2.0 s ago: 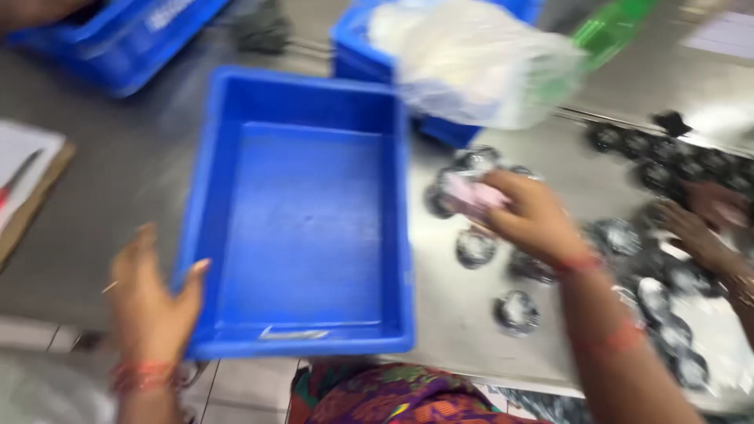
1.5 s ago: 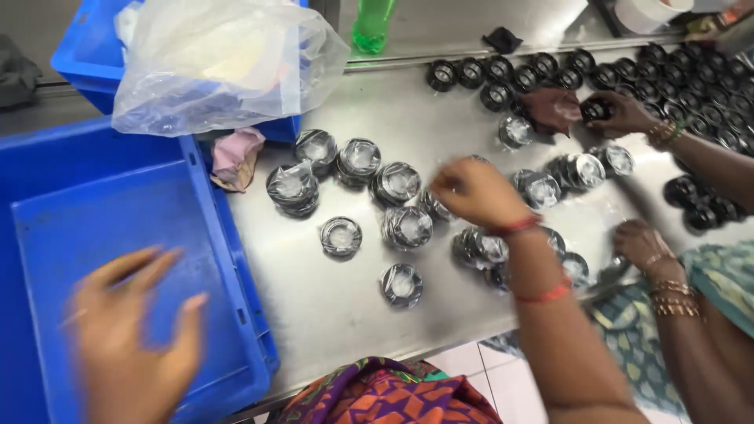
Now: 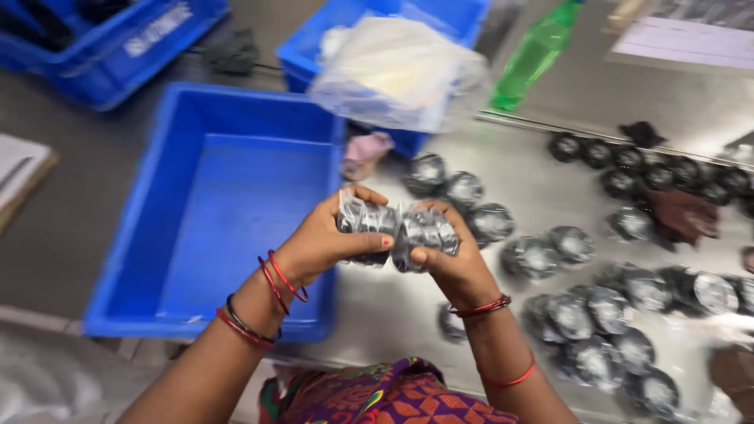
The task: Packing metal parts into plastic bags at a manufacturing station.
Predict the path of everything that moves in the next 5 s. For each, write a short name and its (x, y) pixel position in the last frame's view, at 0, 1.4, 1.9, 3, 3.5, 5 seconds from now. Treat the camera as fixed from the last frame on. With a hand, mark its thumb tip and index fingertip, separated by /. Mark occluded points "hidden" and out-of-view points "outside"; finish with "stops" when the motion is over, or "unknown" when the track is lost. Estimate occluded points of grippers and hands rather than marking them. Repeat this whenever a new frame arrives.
stack of bagged metal rings: (366, 226) (150, 288) hidden (123, 270) stops
stack of bagged metal rings: (425, 237) (181, 286) (203, 275) (163, 273) stops
stack of bagged metal rings: (424, 174) (424, 174) (424, 174) (423, 174) (399, 199) (222, 291)
stack of bagged metal rings: (462, 191) (462, 191) (462, 191) (443, 189) (458, 187) (247, 286)
left hand: (388, 246)/(386, 209) (201, 262)/(201, 268) (191, 304)/(216, 255) (424, 173)/(435, 164) (410, 199)/(420, 185) (236, 327)/(258, 270)
right hand: (412, 259)/(414, 213) (186, 242)/(231, 239) (203, 291)/(231, 237) (435, 205)/(447, 170) (451, 204)/(459, 172) (254, 237)/(259, 253)

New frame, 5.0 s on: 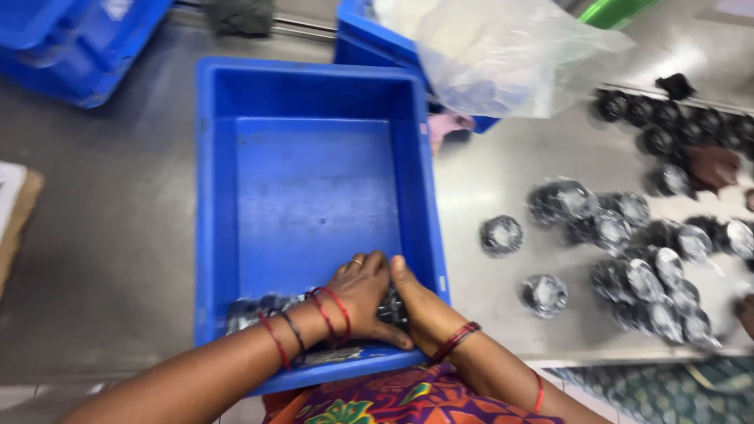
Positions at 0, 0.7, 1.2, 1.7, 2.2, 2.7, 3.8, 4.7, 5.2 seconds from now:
stack of bagged metal rings: (348, 313) (338, 305) (322, 311) hidden hidden hidden (350, 298) stops
stack of bagged metal rings: (392, 309) (387, 300) (366, 299) (387, 292) stops
bagged metal ring: (501, 236) (505, 227) (380, 296) (415, 283) stops
stack of bagged metal rings: (598, 228) (598, 228) (598, 228) (598, 228) (577, 211) (582, 252) (299, 261) (268, 266) (271, 246)
stack of bagged metal rings: (624, 280) (624, 280) (624, 280) (602, 262) (566, 267) (558, 285) (339, 255) (301, 256) (286, 253)
stack of bagged metal rings: (648, 318) (648, 318) (648, 318) (648, 318) (648, 318) (648, 318) hidden hidden (665, 289)
left hand: (404, 355)/(383, 286) (398, 329)/(382, 280) (382, 318)/(377, 279) (508, 244)/(501, 215) (595, 213)/(597, 203) (575, 268)/(592, 242) (309, 218)/(317, 218) (315, 266)/(304, 242) (275, 259)/(278, 219)
right hand: (401, 259)/(375, 267) (490, 236)/(512, 208) (393, 305)/(393, 284) (628, 290)/(657, 237) (601, 289)/(605, 247) (596, 299)/(606, 270) (362, 195)/(330, 215) (315, 218)/(320, 201) (647, 267)/(698, 257)

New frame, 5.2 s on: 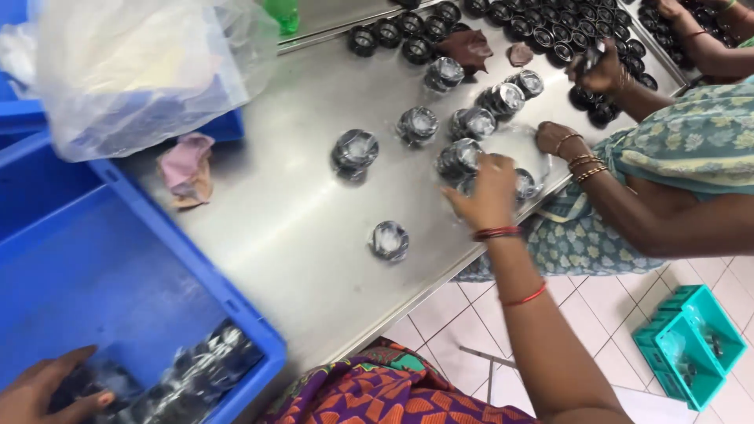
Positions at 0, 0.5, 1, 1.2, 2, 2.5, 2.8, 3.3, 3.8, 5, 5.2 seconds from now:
bagged metal ring: (389, 240) (389, 240) (389, 240) (389, 240) (389, 240) (389, 240) (389, 240) (248, 246) (157, 309) hidden hidden
stack of bagged metal rings: (77, 395) (42, 416) outside stops
stack of bagged metal rings: (114, 383) (93, 388) (66, 395) stops
stack of bagged metal rings: (355, 153) (355, 153) (367, 153) (383, 179) (138, 343) (107, 367) (106, 363) (114, 361) (109, 361) hidden hidden
stack of bagged metal rings: (471, 192) (476, 205) (461, 220) (440, 196) (182, 310) (183, 322) (174, 317) (189, 310) (181, 310) hidden hidden
stack of bagged metal rings: (459, 159) (459, 159) (459, 159) (459, 159) (459, 159) (459, 159) (459, 159) (459, 159) (459, 159) (445, 160) (429, 178)
stack of bagged metal rings: (494, 180) (494, 180) (494, 180) (494, 180) (494, 180) (494, 180) (494, 180) (494, 180) (494, 180) (468, 170) (450, 189)
left hand: (106, 396)/(87, 351) (201, 264)/(188, 247) (381, 155)/(382, 136) (403, 190)/(374, 160) (78, 320)/(100, 298) (163, 364)/(159, 297) (167, 338)/(150, 309) (181, 337)/(157, 303) (175, 343)/(138, 300) (451, 169)/(457, 135) (433, 174)/(450, 141)
right hand: (437, 189)/(464, 159) (462, 214)/(487, 179) (460, 238)/(458, 201) (436, 214)/(431, 178) (112, 389)/(118, 297) (134, 291)/(153, 301) (308, 254)/(322, 205) (232, 285)/(220, 227) (178, 327)/(130, 298) (475, 188)/(472, 146) (457, 199)/(456, 160)

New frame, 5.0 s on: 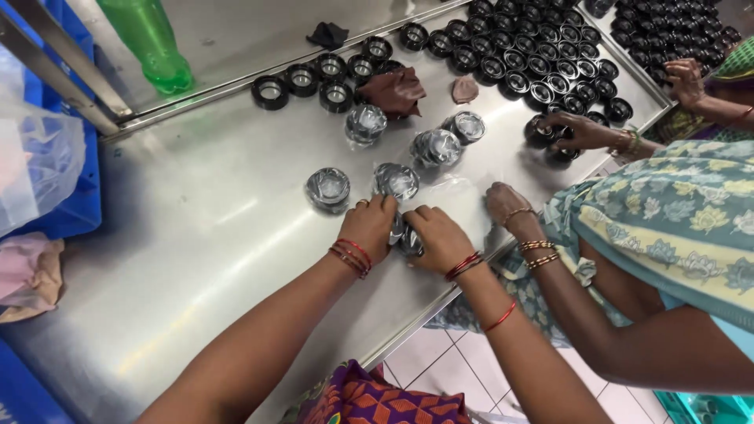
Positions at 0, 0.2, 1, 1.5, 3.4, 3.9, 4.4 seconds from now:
stack of bagged metal rings: (386, 226) (368, 249) (161, 344) outside hidden hidden hidden
stack of bagged metal rings: (412, 237) (390, 261) (256, 304) (14, 378) hidden hidden hidden
stack of bagged metal rings: (396, 183) (396, 183) (396, 183) hidden (377, 166) (326, 242) (326, 242)
left hand: (384, 243)/(389, 208) (363, 252)/(379, 216) (142, 419)/(111, 334) outside unknown
right hand: (411, 264)/(405, 219) (389, 279)/(385, 238) (170, 399)/(182, 311) outside (375, 193)/(374, 155) (355, 259)/(353, 208) (441, 158)/(432, 130)

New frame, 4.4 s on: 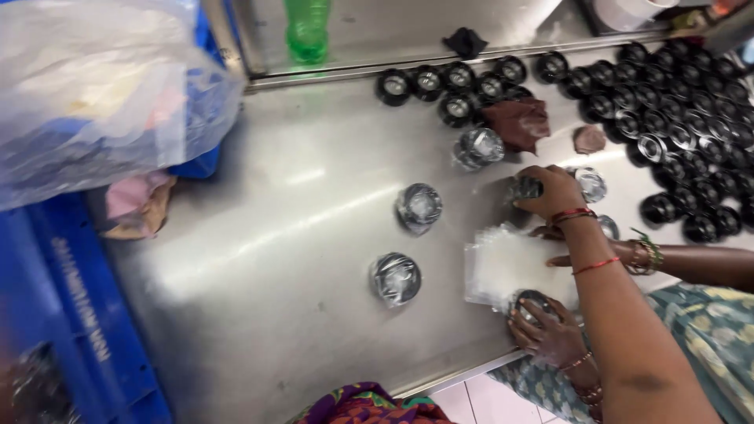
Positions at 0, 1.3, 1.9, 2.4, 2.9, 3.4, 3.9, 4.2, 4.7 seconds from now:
stack of bagged metal rings: (395, 279) outside outside outside outside outside hidden hidden hidden
stack of bagged metal rings: (527, 188) outside outside outside outside outside outside outside hidden
bagged metal ring: (421, 204) (421, 204) (421, 204) (421, 204) (421, 204) (324, 203) outside (50, 287) hidden
stack of bagged metal rings: (586, 185) (586, 185) (586, 185) (586, 185) (586, 185) (586, 185) (586, 185) (586, 185) (521, 175)
left hand: (145, 323)/(140, 279) outside outside/(10, 269) (29, 346)/(18, 286) (31, 341)/(39, 280) (39, 350)/(49, 289) (23, 345)/(47, 293) (64, 312)/(57, 263) (39, 321)/(57, 294)
right hand: (517, 210)/(516, 178) outside outside/(18, 264) outside/(7, 277) (273, 219)/(297, 191) (297, 217)/(328, 177) (21, 347)/outside (253, 235)/(256, 197) (501, 153)/(561, 144)

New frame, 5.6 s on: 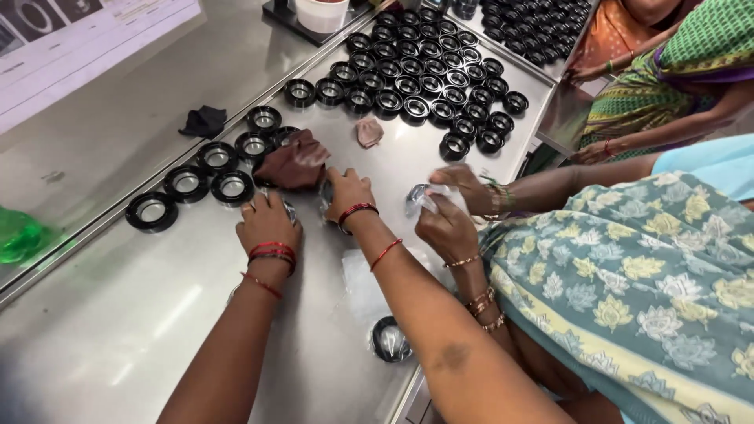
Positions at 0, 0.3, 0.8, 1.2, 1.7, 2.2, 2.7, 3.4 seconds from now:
bagged metal ring: (218, 332) (218, 332) (218, 332) (218, 332) (223, 393) outside outside hidden
stack of bagged metal rings: (336, 198) (280, 267) (218, 398) (217, 409) (231, 408) outside outside outside
stack of bagged metal rings: (277, 218) (251, 288) outside outside (201, 394) outside outside outside
left hand: (296, 223)/(271, 200) (279, 295)/(257, 266) outside/(137, 389) outside (213, 393)/(215, 365) outside outside outside
right hand: (326, 217)/(328, 177) (286, 275)/(275, 244) (231, 406)/(210, 361) (242, 416)/(203, 377) (243, 418)/(227, 369) outside outside outside

